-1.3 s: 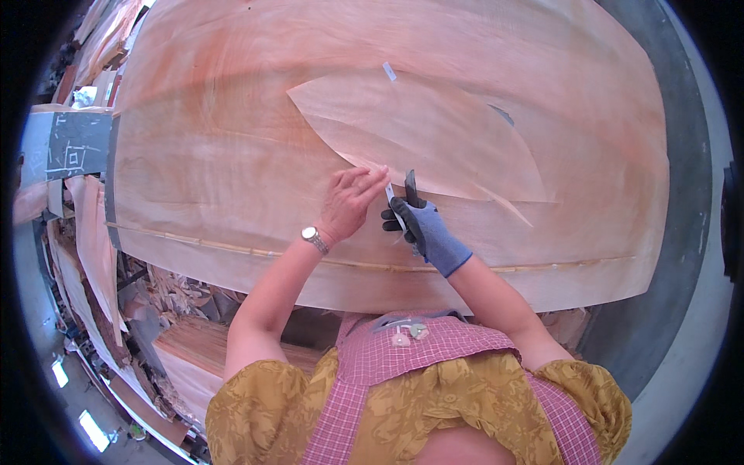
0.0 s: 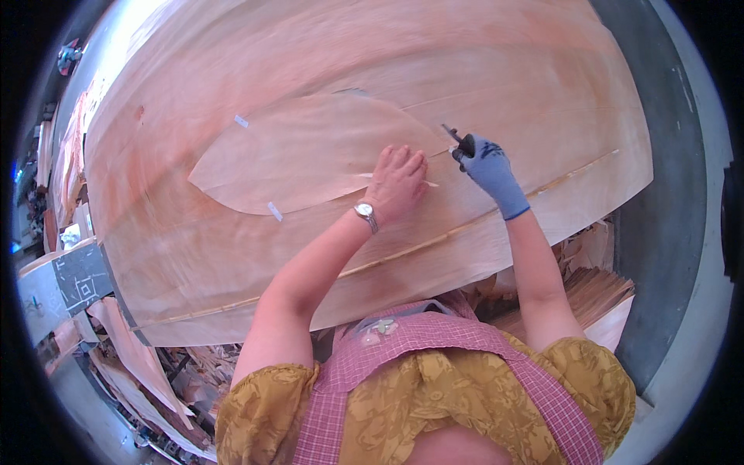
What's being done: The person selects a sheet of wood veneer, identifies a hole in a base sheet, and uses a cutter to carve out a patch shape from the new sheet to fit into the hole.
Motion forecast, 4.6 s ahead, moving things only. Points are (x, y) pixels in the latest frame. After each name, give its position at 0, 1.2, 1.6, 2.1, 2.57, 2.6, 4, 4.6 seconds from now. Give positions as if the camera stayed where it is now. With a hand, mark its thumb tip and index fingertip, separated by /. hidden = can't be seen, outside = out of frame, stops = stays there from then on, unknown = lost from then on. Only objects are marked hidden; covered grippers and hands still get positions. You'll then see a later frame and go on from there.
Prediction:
black utility knife: (457, 138) (421, 162) (428, 148) (461, 128) (456, 130) (460, 123) (377, 59) (392, 87)
thin veneer sliver: (425, 183) (425, 183) (407, 169) (416, 174) (422, 168) (424, 161) hidden hidden
white tape strip: hidden hidden hidden (458, 184) (463, 190) (465, 184) (381, 112) (371, 109)
left hand: (417, 181)/(423, 158) (387, 202)/(374, 171) (386, 200)/(375, 171) (398, 176)/(397, 172) (401, 181)/(392, 151) (402, 181)/(393, 152) (356, 112)/(347, 89) (353, 106)/(360, 87)
right hand: (454, 152)/(464, 154) (429, 165)/(439, 158) (425, 175)/(433, 153) (443, 146)/(448, 149) (446, 163)/(454, 152) (447, 156)/(454, 146) (370, 75)/(370, 72) (380, 100)/(383, 109)

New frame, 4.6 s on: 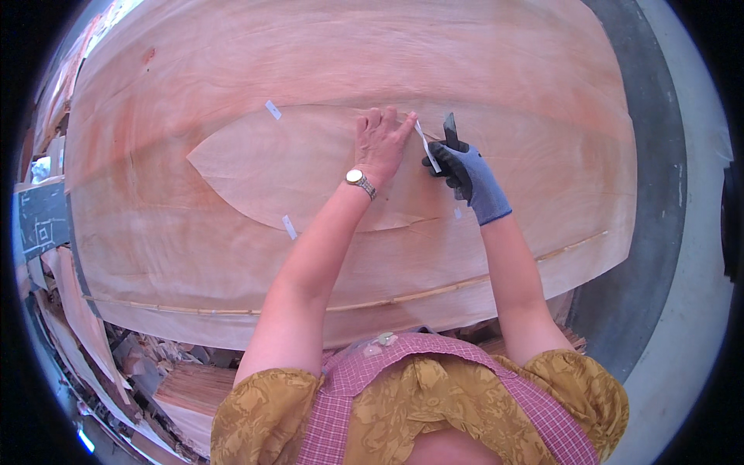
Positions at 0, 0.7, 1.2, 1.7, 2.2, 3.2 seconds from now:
black utility knife: (451, 133) (429, 133) (470, 167) (255, 93) (208, 119) (270, 369)
white tape strip: (429, 151) (439, 164) (446, 173) (232, 132) (191, 156) (179, 171)
left hand: (400, 134)/(414, 117) (427, 144)/(413, 115) (434, 145)/(419, 112) (272, 163)/(243, 144) (273, 167)/(253, 150) (186, 297)/(184, 287)
right hand: (436, 142)/(433, 150) (433, 148)/(444, 152) (452, 169)/(449, 174) (257, 124)/(259, 113) (208, 148)/(223, 114) (261, 367)/(259, 364)

